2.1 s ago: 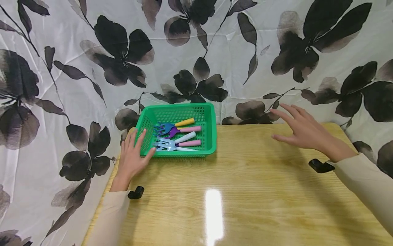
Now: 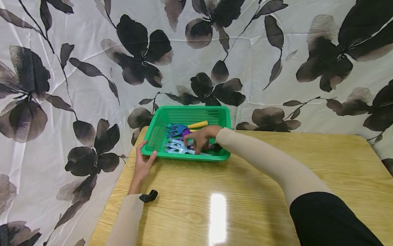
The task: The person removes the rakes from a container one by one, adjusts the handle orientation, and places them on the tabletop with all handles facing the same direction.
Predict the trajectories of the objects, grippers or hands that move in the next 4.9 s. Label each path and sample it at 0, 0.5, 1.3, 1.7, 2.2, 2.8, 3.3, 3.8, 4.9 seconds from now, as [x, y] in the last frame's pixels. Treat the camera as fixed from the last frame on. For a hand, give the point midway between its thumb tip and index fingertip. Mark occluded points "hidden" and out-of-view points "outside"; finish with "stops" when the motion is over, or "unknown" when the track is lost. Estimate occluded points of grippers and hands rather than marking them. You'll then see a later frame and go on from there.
light blue hand rake: [187, 151] [189, 150] [189, 145] [199, 131] [229, 123] [278, 123] [308, 133] [324, 143] [328, 144]
right hand: [196, 151] [198, 152] [199, 146] [208, 134] [237, 128] [284, 130] [311, 140] [326, 148] [327, 148]

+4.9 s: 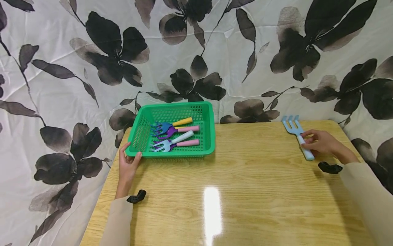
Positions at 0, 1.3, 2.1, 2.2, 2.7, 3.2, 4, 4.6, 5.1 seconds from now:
light blue hand rake: [300, 138] [291, 141] stops
right hand: [306, 141] [284, 111] [228, 99] [221, 99] [192, 104] [179, 114] [182, 125] [182, 125] [182, 117]

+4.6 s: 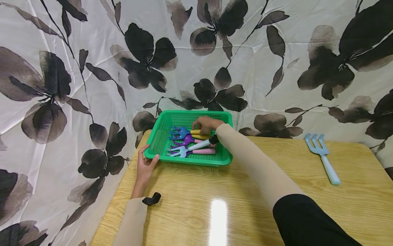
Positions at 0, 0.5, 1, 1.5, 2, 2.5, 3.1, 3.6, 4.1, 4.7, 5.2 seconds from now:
blue rake with yellow handle: [190, 132] [191, 123] [210, 121] [252, 127] [296, 138] [313, 150] [313, 157] [315, 159] [318, 160] [333, 170] [333, 170]
right hand: [201, 132] [202, 125] [223, 123] [263, 130] [301, 143] [313, 153] [311, 162] [310, 163] [310, 164] [306, 148] [283, 132]

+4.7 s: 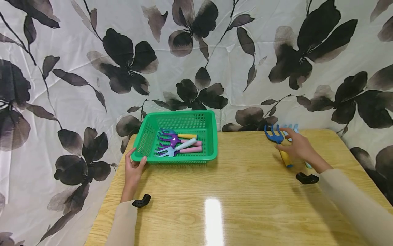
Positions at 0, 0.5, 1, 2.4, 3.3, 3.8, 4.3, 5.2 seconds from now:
light blue hand rake: [176, 148] [176, 148] [176, 148] [177, 148] [176, 141] [185, 126] [214, 116] [258, 136]
right hand: [282, 137] [260, 124] [219, 118] [187, 147] [188, 139] [200, 127] [228, 121] [266, 140]

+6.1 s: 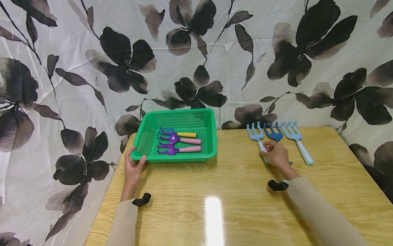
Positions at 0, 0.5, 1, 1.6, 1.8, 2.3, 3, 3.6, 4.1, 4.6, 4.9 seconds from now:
light blue hand rake: [260, 142] [260, 142] [261, 140] [252, 141] stops
right hand: [267, 148] [266, 148] [266, 148] [264, 140] [261, 137] [244, 128] [200, 126] [182, 138] [181, 146] [186, 151] [187, 151]

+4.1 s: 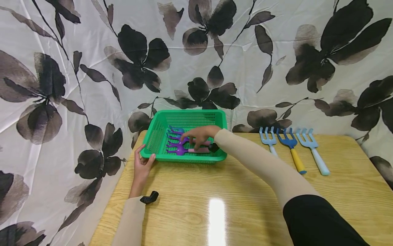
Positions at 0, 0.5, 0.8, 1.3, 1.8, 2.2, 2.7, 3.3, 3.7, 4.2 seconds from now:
purple rake with pink handle: [188, 150] [188, 150] [188, 151] [188, 151] [187, 149] [185, 138] [199, 127] [248, 127] [285, 141] [320, 166]
right hand: [191, 147] [196, 152] [196, 152] [196, 151] [195, 149] [194, 141] [208, 132] [256, 133] [294, 147] [328, 174]

